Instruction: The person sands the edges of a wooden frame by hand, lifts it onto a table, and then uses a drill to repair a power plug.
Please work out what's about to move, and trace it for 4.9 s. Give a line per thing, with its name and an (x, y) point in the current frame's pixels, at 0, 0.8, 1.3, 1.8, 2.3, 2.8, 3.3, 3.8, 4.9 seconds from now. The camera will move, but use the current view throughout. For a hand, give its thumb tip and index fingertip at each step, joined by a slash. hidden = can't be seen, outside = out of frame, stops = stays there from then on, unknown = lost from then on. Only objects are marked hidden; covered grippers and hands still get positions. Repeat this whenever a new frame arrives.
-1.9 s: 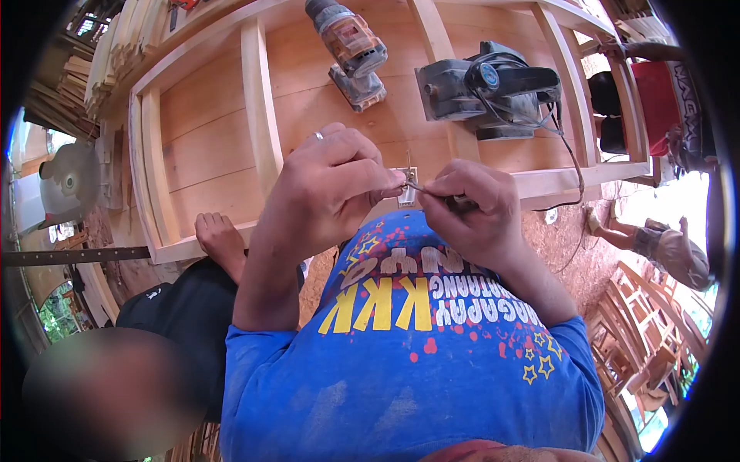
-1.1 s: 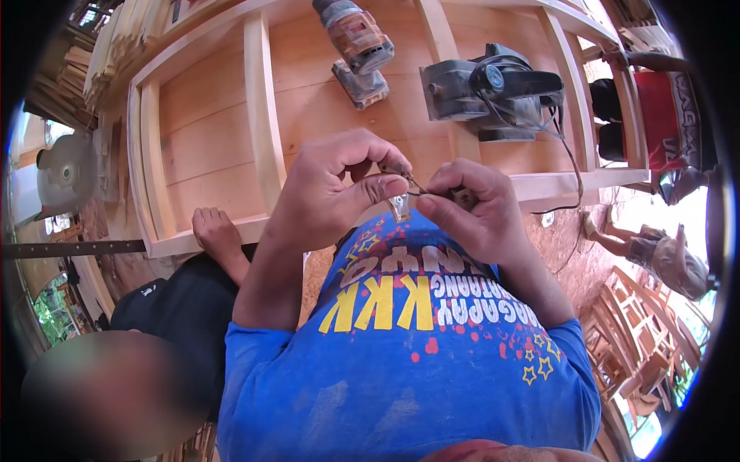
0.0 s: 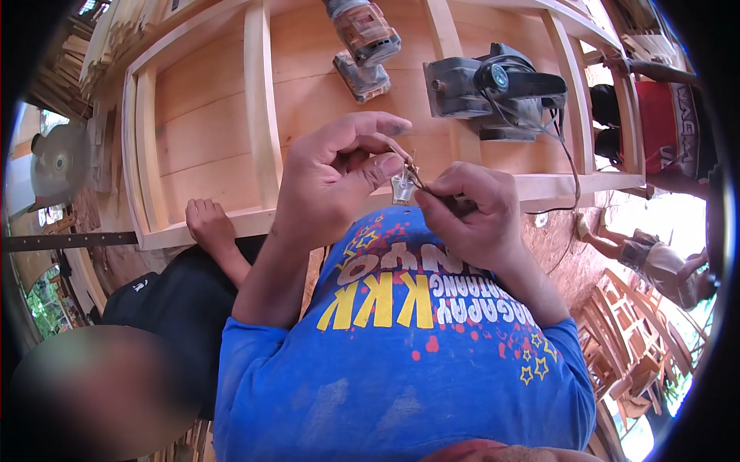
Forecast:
white power plug on black cord: (405, 182) (405, 189) (417, 170) (423, 149) (447, 138) (518, 160) (509, 139) (478, 141) (369, 147)
small clear plastic plug cover: (460, 206) (459, 211) (473, 182) (483, 171) hidden hidden hidden hidden (408, 196)
left hand: (398, 164)/(397, 126) (402, 164)/(391, 126) (403, 171)/(397, 119) (369, 173)/(354, 94) (310, 137)/(299, 103) (411, 165)/(422, 160) (439, 176)/(438, 175) (393, 118)/(390, 113) (360, 174)/(368, 154)
right hand: (422, 197)/(433, 198) (421, 205)/(434, 202) (428, 176)/(429, 165) (442, 161)/(442, 156) (470, 151)/(468, 145) (535, 176)/(528, 167) (523, 155)/(518, 148) (494, 157)/(491, 152) (378, 182)/(376, 163)

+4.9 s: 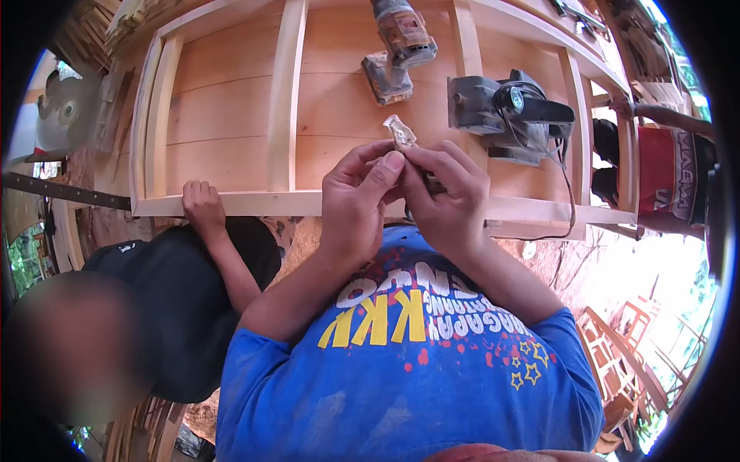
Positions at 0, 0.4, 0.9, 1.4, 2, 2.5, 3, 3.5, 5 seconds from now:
white power plug on black cord: (400, 134) (363, 117) (356, 104) (366, 107) (345, 102) (390, 123) (393, 126) (388, 128) (387, 131)
orange and grey cordless drill: (404, 42) (404, 42) (404, 42) (401, 35) (492, 64) (470, 245) (471, 237) (467, 236) (463, 235)
small clear plastic plug cover: (432, 182) (459, 168) (421, 158) (420, 174) stops
left hand: (389, 158)/(397, 142) (344, 135)/(358, 120) (337, 117)/(346, 108) (354, 120)/(361, 115) (338, 117)/(345, 113) (381, 143)/(383, 132) (386, 145)/(385, 135) (379, 145)/(380, 131) (379, 152)/(379, 136)
right hand: (403, 168)/(405, 149) (439, 169)/(440, 129) (424, 163)/(421, 153) (400, 82)/(425, 48) (436, 110)/(445, 82) (466, 261)/(466, 222) (461, 251)/(465, 213) (459, 248)/(463, 216) (459, 255)/(462, 218)

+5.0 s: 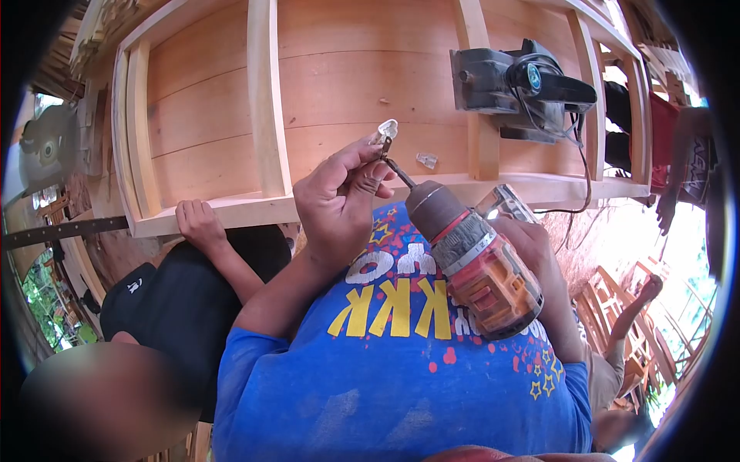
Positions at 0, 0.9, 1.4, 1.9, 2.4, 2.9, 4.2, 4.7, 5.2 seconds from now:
white power plug on black cord: (386, 135) (385, 134) (386, 134) (393, 151) (396, 155) (396, 155) (324, 143) (285, 142) (528, 216)
orange and grey cordless drill: (480, 263) (477, 265) (476, 265) (479, 275) (479, 276) (477, 276) (394, 83) (381, 109) (377, 107)
left hand: (379, 163)/(376, 142) (376, 166)/(376, 144) (376, 166)/(377, 146) (370, 164)/(380, 162) (371, 172)/(383, 163) (372, 171)/(384, 162) (306, 162)/(319, 149) (274, 170)/(276, 129) (497, 226)/(492, 203)
right hand: (474, 273)/(477, 232) (474, 271)/(477, 230) (474, 271)/(477, 230) (474, 278)/(476, 237) (477, 276)/(477, 240) (474, 276)/(475, 238) (362, 110)/(374, 110) (363, 127)/(356, 105) (545, 253)/(573, 220)

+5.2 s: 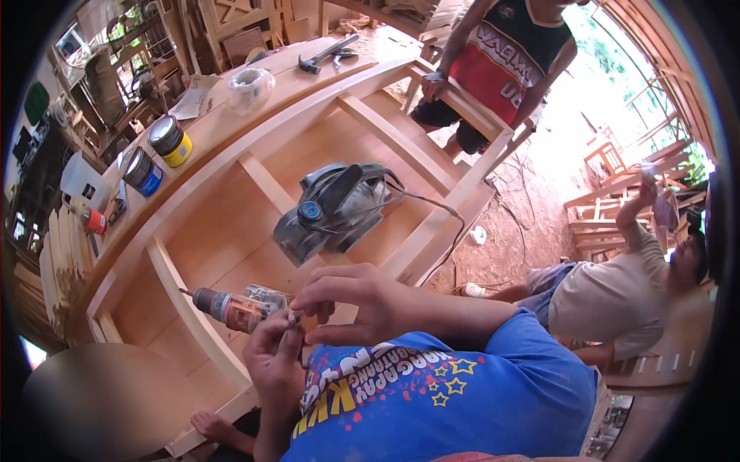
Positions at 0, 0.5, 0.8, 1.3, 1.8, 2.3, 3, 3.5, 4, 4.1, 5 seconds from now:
white power plug on black cord: (294, 318) (322, 276) (306, 291) (301, 290) (307, 292) (296, 297) (283, 292) (287, 286) (311, 282) (310, 280) (326, 290)
left hand: (292, 332)/(289, 323) (321, 306)/(311, 281) (304, 317)/(287, 284) (292, 306)/(298, 281) (320, 319)/(300, 282) (304, 310)/(292, 285) (277, 299)/(283, 271) (274, 298)/(275, 276) (300, 294)/(301, 284) (298, 292)/(302, 283) (314, 303)/(292, 278)
right hand: (316, 326)/(299, 304) (333, 286)/(329, 262) (319, 287)/(313, 268) (317, 297)/(312, 281) (322, 297)/(317, 283) (316, 297)/(307, 279) (312, 283)/(304, 269) (301, 275)/(294, 262) (308, 279)/(296, 264) (313, 281)/(297, 263) (340, 302)/(323, 272)

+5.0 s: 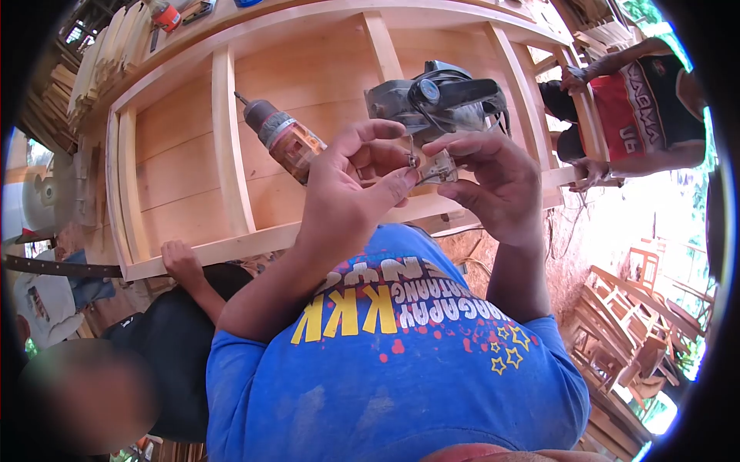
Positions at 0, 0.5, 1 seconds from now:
white power plug on black cord: (435, 169) (436, 178) (428, 184)
left hand: (412, 175)/(399, 134) (408, 183)/(403, 140) (412, 186)/(411, 146)
right hand: (443, 191)/(448, 147) (437, 198)/(439, 145) (438, 185)/(431, 161)

